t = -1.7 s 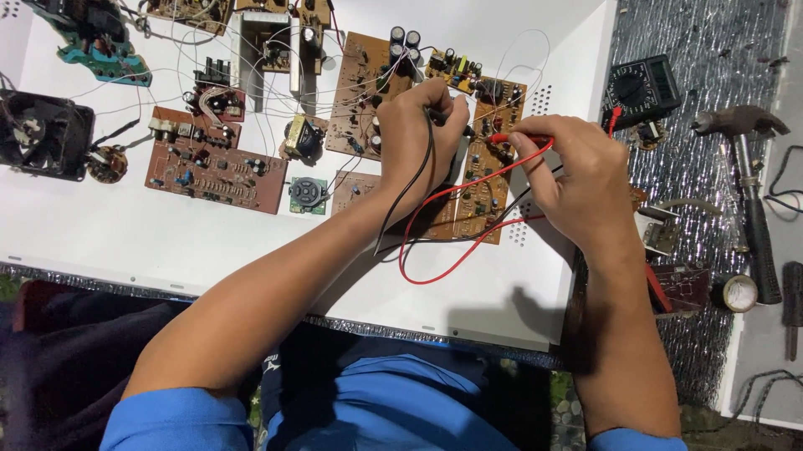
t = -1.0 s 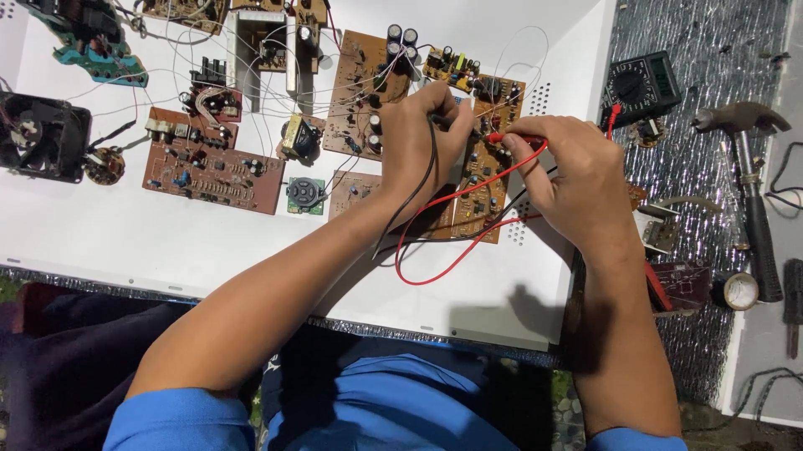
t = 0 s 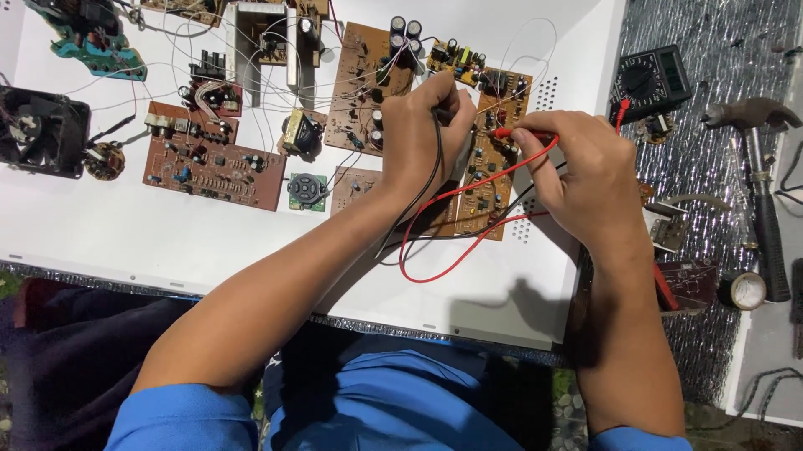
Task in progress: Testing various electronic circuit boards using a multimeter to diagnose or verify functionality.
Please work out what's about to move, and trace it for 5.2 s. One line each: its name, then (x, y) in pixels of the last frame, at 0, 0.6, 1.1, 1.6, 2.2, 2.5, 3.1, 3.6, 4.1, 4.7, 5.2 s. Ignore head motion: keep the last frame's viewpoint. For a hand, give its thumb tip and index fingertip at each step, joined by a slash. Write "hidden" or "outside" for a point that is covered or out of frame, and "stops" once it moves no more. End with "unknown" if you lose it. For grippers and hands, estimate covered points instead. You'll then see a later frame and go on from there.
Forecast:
red multimeter probe with lead: (521, 133) (520, 130) (527, 125) (556, 126) (575, 123) (565, 124) (541, 136) stops
black multimeter probe with lead: (445, 114) (449, 113) (448, 115) (452, 118) (453, 129) stops
left hand: (458, 97)/(444, 124) (466, 93)/(454, 121) (464, 94)/(451, 121) (477, 90)/(456, 123) (481, 104)/(458, 138) (482, 106)/(457, 139) (483, 109)/(458, 138) (484, 110)/(458, 139) (483, 106)/(457, 136) stops
right hand: (519, 133)/(524, 126) (518, 132)/(523, 127) (529, 120)/(531, 118) (560, 116)/(562, 121) (580, 112)/(583, 116) (571, 114)/(570, 119) (540, 131)/(545, 129) (538, 131)/(544, 131) (537, 133)/(544, 132) (541, 128)/(546, 133) (541, 127)/(545, 130)

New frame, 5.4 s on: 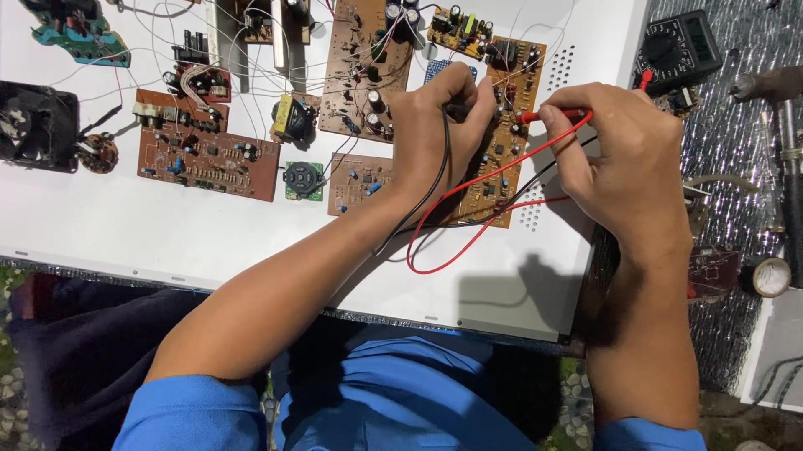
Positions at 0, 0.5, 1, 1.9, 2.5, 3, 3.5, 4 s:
red multimeter probe with lead: (551, 115) (547, 115) (549, 115) (541, 124) stops
black multimeter probe with lead: (455, 111) (458, 110) (453, 110) (450, 129) stops
left hand: (490, 80)/(460, 118) (490, 80)/(461, 115) (487, 76)/(457, 115) (482, 103)/(454, 137) stops
right hand: (552, 106)/(557, 111) (549, 107)/(552, 112) (551, 109)/(555, 111) (542, 113)/(545, 113) (537, 116)/(543, 116) (537, 117)/(540, 117) (539, 118)/(545, 117) (542, 118)/(547, 118)

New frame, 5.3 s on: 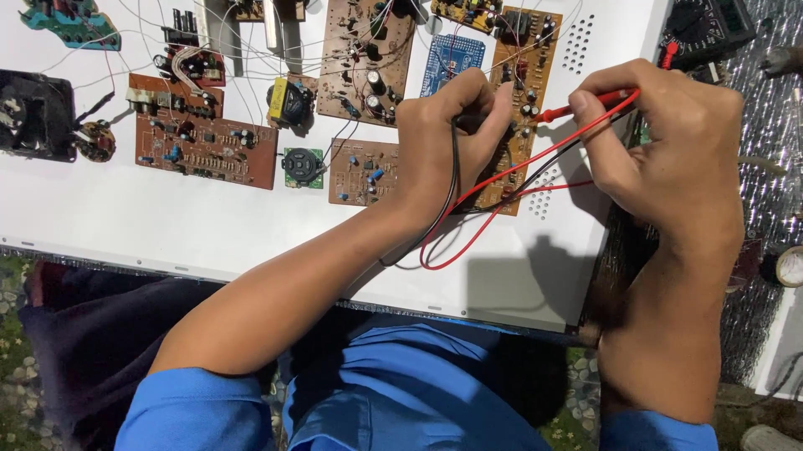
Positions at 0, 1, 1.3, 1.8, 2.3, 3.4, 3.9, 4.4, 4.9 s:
red multimeter probe with lead: (580, 105) (574, 104) (573, 106) (573, 105) (582, 112) (559, 126) (557, 130) (543, 166) (569, 173)
black multimeter probe with lead: (467, 121) (474, 127) (479, 128) (481, 128) (451, 105) (459, 119) (450, 109) (458, 115) (458, 114)
left hand: (509, 89)/(478, 128) (514, 96)/(477, 127) (521, 99)/(490, 129) (520, 98)/(486, 129) (490, 69)/(454, 113) (492, 94)/(455, 127) (479, 97)/(444, 119) (490, 95)/(454, 126) (486, 96)/(452, 124)
right hand: (583, 93)/(585, 94) (575, 92)/(578, 93) (576, 92)/(579, 92) (577, 95)/(579, 96) (585, 102)/(584, 103) (561, 119)/(559, 120) (558, 122)/(557, 128) (546, 161)/(541, 162) (573, 169)/(571, 169)

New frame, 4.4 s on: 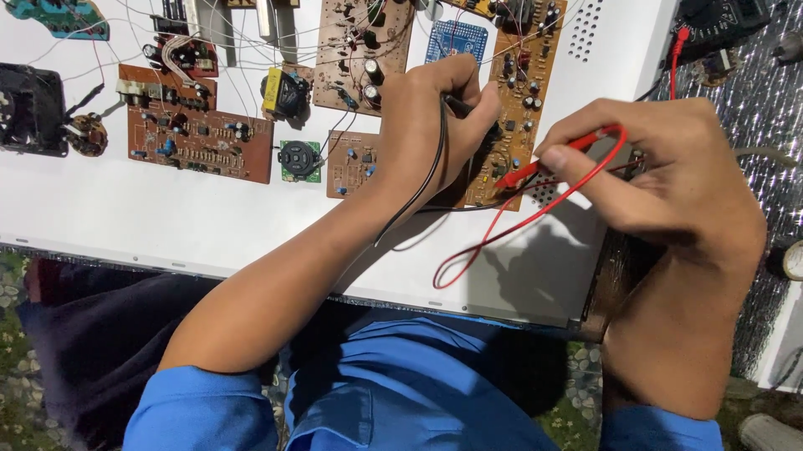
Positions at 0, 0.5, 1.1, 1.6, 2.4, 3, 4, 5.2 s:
red multimeter probe with lead: (548, 159) (575, 166) (574, 121) (554, 150) (563, 148) (561, 148) (565, 143) (561, 150)
right hand: (552, 155)/(546, 155) (579, 162)/(577, 162) (555, 125)/(550, 118) (514, 163)/(553, 176) (527, 144)/(513, 138) (523, 143)/(508, 130) (526, 140)/(508, 132) (516, 152)/(507, 132)

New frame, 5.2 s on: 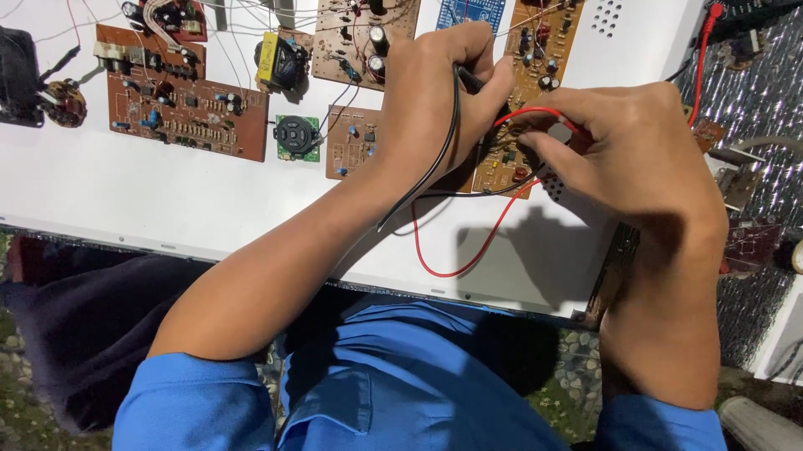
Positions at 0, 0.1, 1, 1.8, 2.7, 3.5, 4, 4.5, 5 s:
red multimeter probe with lead: (580, 133) (584, 131) (577, 128) (565, 124) (552, 129) (561, 136) (565, 135) (556, 133) (589, 127)
right hand: (531, 133)/(523, 111) (534, 134)/(530, 104) (517, 135)/(528, 117) (523, 131)/(536, 120) (518, 133)/(517, 131) (510, 150)/(528, 134) (530, 140)/(525, 134) (523, 143)/(527, 134) (525, 139)/(534, 99)

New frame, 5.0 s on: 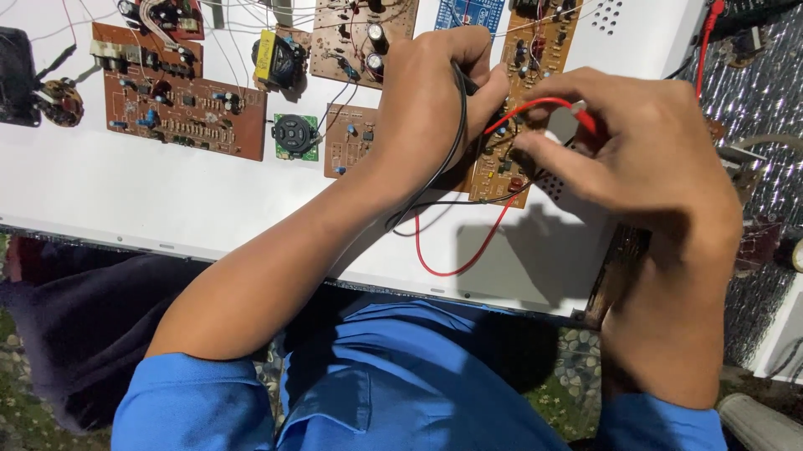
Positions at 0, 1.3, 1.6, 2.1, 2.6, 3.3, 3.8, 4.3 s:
red multimeter probe with lead: (590, 125) (549, 130) (562, 152) (574, 157) (569, 151) (527, 159) (514, 163) (518, 165)
right hand: (525, 137)/(534, 97) (500, 144)/(525, 140) (503, 166)/(518, 154) (518, 168)/(521, 146) (516, 161)/(527, 146) (457, 190)/(491, 165) (472, 185)/(489, 174) (475, 191)/(483, 188)

